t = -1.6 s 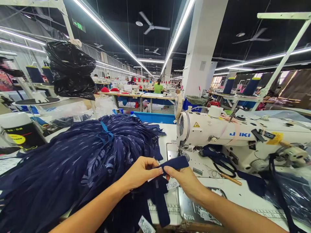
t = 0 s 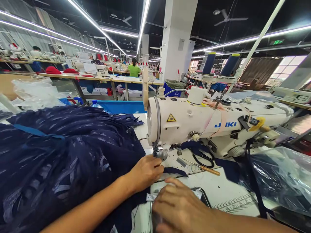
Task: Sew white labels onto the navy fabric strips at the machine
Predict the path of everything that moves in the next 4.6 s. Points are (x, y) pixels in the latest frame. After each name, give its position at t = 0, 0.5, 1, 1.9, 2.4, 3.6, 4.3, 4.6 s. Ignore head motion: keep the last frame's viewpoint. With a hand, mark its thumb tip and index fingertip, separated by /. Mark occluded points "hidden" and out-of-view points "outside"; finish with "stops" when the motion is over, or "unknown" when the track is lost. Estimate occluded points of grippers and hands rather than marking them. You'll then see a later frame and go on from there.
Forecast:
navy fabric strip: (170, 171) (159, 175) (160, 172) (156, 163) (154, 158) stops
left hand: (161, 168)/(160, 174) (156, 172)/(152, 175) (155, 172)/(152, 175) (151, 168)/(154, 167) (149, 163)/(152, 161) (150, 158)/(151, 155) (149, 155)/(150, 154) (147, 154)/(148, 154)
right hand: (152, 226)/(153, 218) (162, 175)/(158, 178) (166, 176)/(159, 176) (170, 172)/(158, 169) (166, 167)/(157, 162) (163, 164)/(157, 157) (163, 162)/(159, 154) (163, 161)/(160, 154)

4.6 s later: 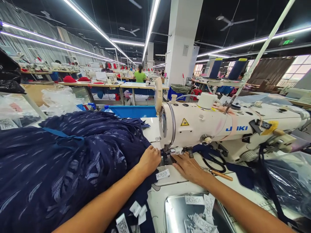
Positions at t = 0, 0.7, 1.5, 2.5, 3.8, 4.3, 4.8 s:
navy fabric strip: (164, 160) (155, 161) (152, 190) (159, 186) stops
left hand: (158, 156)/(158, 156) (139, 174)/(147, 170) (132, 204)/(146, 199) (157, 121)/(161, 116) (152, 122)/(158, 122) (157, 119)/(160, 122) (127, 128)/(128, 129)

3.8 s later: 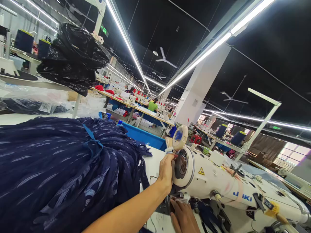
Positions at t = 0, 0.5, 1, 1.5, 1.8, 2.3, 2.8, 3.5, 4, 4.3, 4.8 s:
left hand: (175, 157)/(178, 158) (180, 156)/(180, 159) (150, 153)/(152, 154) (179, 163)/(178, 162) (180, 153)/(178, 157) (182, 154)/(181, 158) (175, 146)/(180, 154) (179, 156)/(182, 158) (169, 150)/(173, 153) (178, 154)/(177, 154) (179, 149)/(176, 153)

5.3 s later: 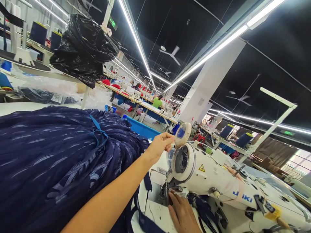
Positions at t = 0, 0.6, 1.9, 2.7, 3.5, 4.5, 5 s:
small flat metal tool: hidden hidden hidden hidden (200, 220) (195, 213) (186, 219)
left hand: (174, 139)/(173, 144) (168, 145)/(167, 136) unknown
right hand: (170, 207)/(168, 194) (172, 206)/(170, 194) (170, 203)/(169, 193) (174, 204)/(168, 201) (215, 232)/outside (187, 212)/(192, 216) (180, 223)/(186, 226)

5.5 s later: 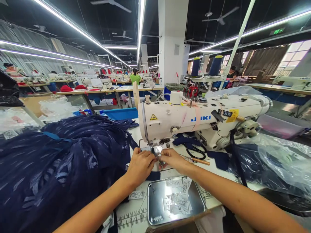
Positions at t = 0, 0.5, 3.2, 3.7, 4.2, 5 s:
small flat metal tool: (158, 157) (164, 157) (147, 148) (147, 149) (157, 152) hidden
left hand: (153, 159)/(153, 164) (149, 154)/(151, 158) (151, 149)/(152, 149) (151, 148)/(152, 150) (154, 156)/(156, 161) (167, 168)/(168, 154)
right hand: (161, 157)/(164, 159) (166, 157)/(168, 158) (156, 148)/(155, 150) unknown

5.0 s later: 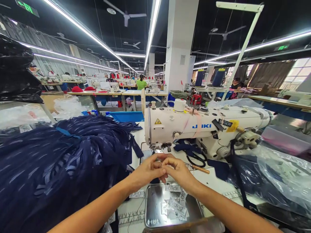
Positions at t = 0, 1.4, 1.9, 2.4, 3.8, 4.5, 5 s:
black scissors: (195, 159) (195, 159) (195, 159) (195, 159) (192, 158) (198, 162) (183, 170)
small flat metal tool: hidden (147, 153) (147, 153) (149, 153) (165, 159) stops
left hand: (168, 170)/(169, 158) (151, 152)/(153, 154) (151, 152)/(154, 152) (152, 153)/(154, 152) (160, 164)/(161, 168) (154, 161)/(156, 164) (155, 162)/(157, 166)
right hand: (161, 167)/(164, 172) (158, 154)/(155, 151) unknown

